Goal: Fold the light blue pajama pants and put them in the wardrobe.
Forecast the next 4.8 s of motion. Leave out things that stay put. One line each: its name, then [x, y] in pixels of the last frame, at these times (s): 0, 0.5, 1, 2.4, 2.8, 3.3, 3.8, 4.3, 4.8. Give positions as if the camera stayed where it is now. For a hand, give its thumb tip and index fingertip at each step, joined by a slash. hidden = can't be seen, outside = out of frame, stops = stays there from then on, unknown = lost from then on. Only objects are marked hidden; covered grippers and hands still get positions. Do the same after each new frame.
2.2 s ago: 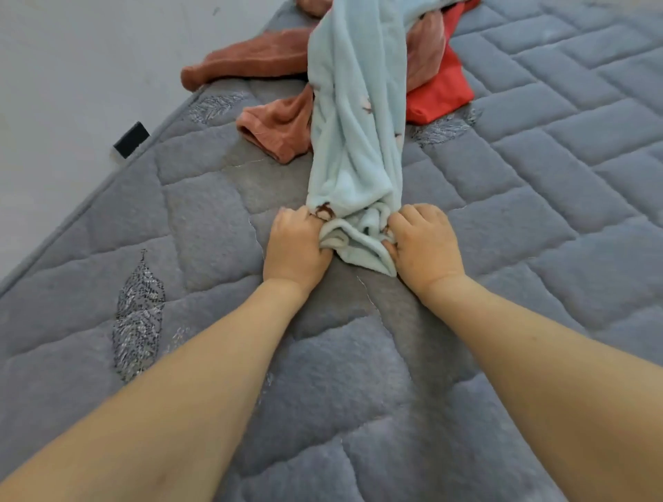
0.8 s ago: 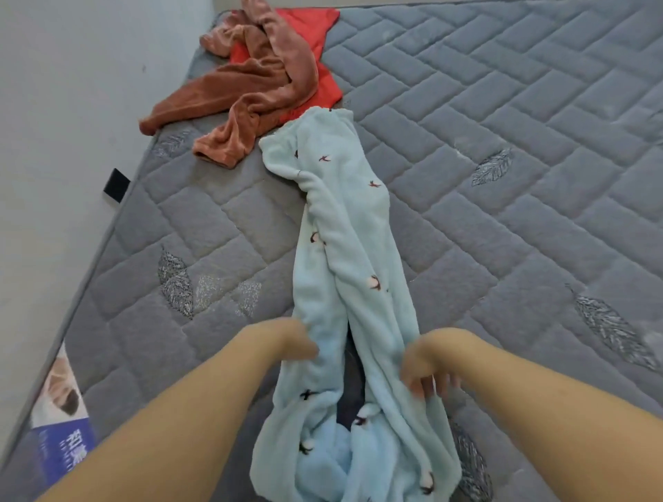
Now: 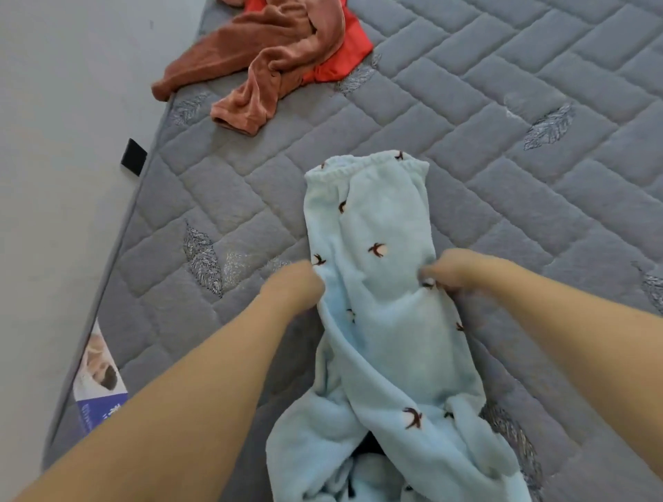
light blue pajama pants: [381, 352] [409, 337] [631, 398] outside outside outside outside outside outside
left hand: [315, 281]/[315, 283] [380, 203]/[384, 214] outside outside outside outside [643, 305]/[583, 264] [504, 280]/[508, 262] [541, 272]/[540, 271]
right hand: [423, 277]/[443, 286] [487, 228]/[488, 234] outside outside outside outside outside outside outside

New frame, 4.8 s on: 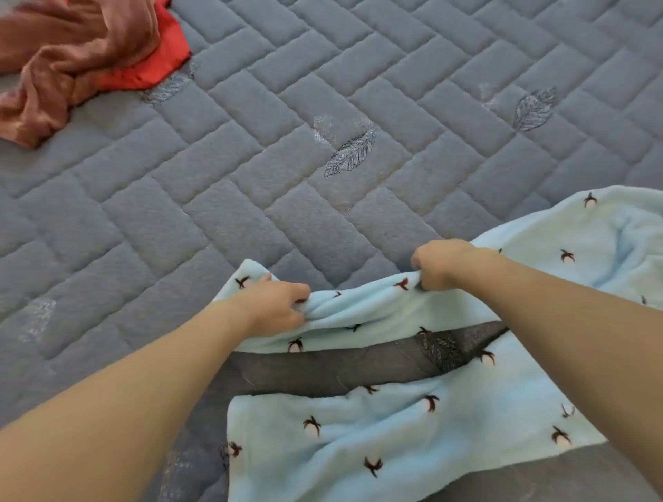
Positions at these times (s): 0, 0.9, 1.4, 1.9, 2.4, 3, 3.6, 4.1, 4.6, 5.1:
light blue pajama pants: [539, 264] [541, 227] [527, 202] [535, 193] [520, 265] [556, 261] [561, 233] [570, 243] [565, 257] [556, 266]
left hand: [298, 310]/[295, 309] [264, 220]/[249, 240] [176, 96]/[196, 120] [180, 210]/[161, 184] [551, 191]/[551, 171] [560, 180]/[537, 185] [553, 156]/[544, 139] [592, 222]/[586, 190] [616, 216]/[604, 184] [552, 291]/[528, 286]
right hand: [422, 277]/[423, 274] [408, 203]/[413, 179] [402, 173]/[404, 182] [377, 149]/[393, 125] [661, 220]/outside outside [662, 178]/outside outside outside outside

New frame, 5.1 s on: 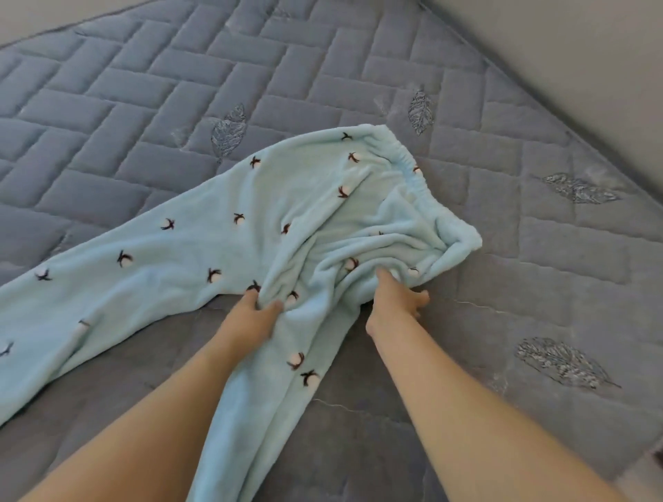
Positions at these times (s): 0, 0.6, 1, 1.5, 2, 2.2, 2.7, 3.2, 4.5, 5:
light blue pajama pants: [275, 274] [236, 304] [242, 313] [205, 348] [122, 436] [136, 430] [67, 457] outside [213, 327] [232, 350]
left hand: [281, 300]/[270, 303] [215, 357]/[214, 359] [182, 501]/[176, 501] outside outside outside outside outside [299, 402]/[301, 391] [300, 421]/[286, 412]
right hand: [378, 265]/[414, 286] [339, 337]/[347, 350] [283, 420]/[288, 420] outside outside outside outside outside [397, 295]/[396, 301] [463, 274]/[477, 286]

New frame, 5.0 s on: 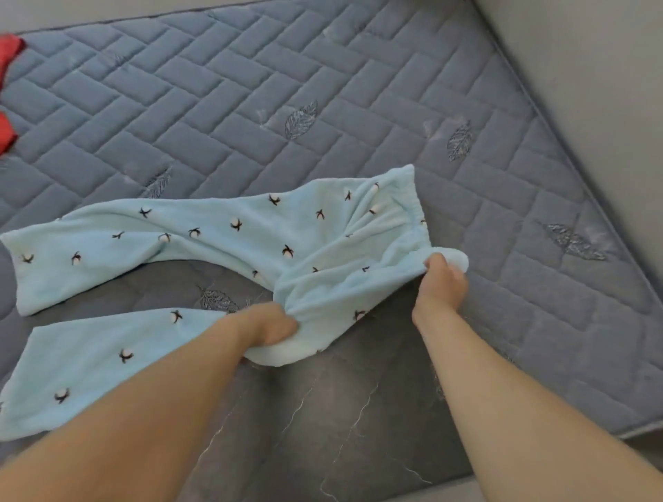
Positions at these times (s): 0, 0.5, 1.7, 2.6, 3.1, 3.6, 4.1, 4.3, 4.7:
light blue pajama pants: [264, 264] [269, 234] [218, 242] [146, 209] [146, 220] [146, 219] [155, 226] [163, 230] [90, 231]
left hand: [292, 323]/[284, 321] [260, 206]/[246, 199] [196, 256]/[177, 231] outside [29, 241]/[14, 243] [34, 231]/[24, 235] [43, 230]/[44, 235] [35, 228]/[44, 233] outside
right hand: [425, 263]/[429, 271] [344, 201]/[348, 186] [248, 221]/[252, 197] [101, 192]/[103, 183] [120, 222]/[135, 209] [122, 220]/[137, 207] [121, 219]/[135, 206] [116, 218]/[129, 201] [82, 296]/[89, 312]

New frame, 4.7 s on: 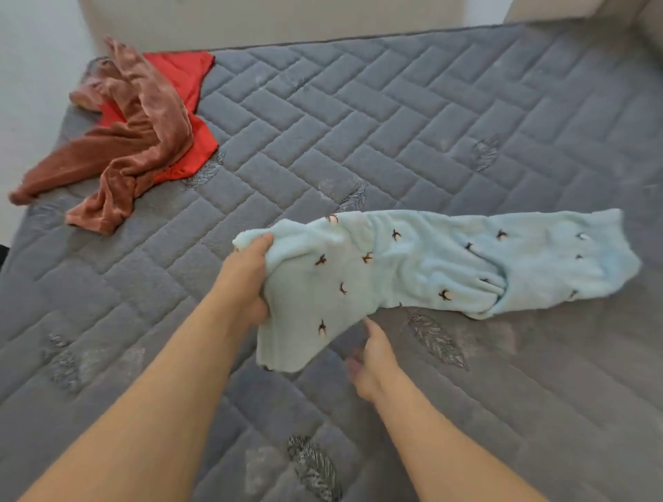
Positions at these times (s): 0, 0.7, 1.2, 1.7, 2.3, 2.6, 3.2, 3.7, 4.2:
light blue pajama pants: [435, 264] hidden outside [615, 399] [496, 302] [482, 304] [479, 302] [485, 303] [497, 321]

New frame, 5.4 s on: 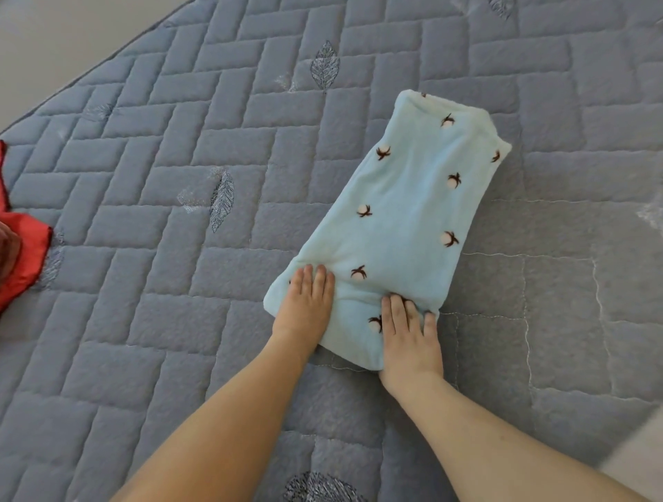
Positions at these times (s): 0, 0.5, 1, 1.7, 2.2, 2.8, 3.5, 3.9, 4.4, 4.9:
light blue pajama pants: [399, 228] [400, 235] [414, 396] [417, 341] [417, 341] [424, 352] [470, 342] hidden hidden hidden
left hand: [323, 304]/[329, 266] [328, 314]/[328, 307] [328, 402]/[330, 398] [391, 271]/[373, 263] [351, 343]/[315, 344] [372, 290]/[358, 243] [389, 299]/[400, 283] unknown
right hand: [385, 353]/[390, 289] [405, 330]/[402, 323] [484, 426]/[490, 430] [422, 290]/[435, 262] [396, 292]/[380, 262] [430, 327]/[440, 307] [488, 329]/[456, 267] unknown

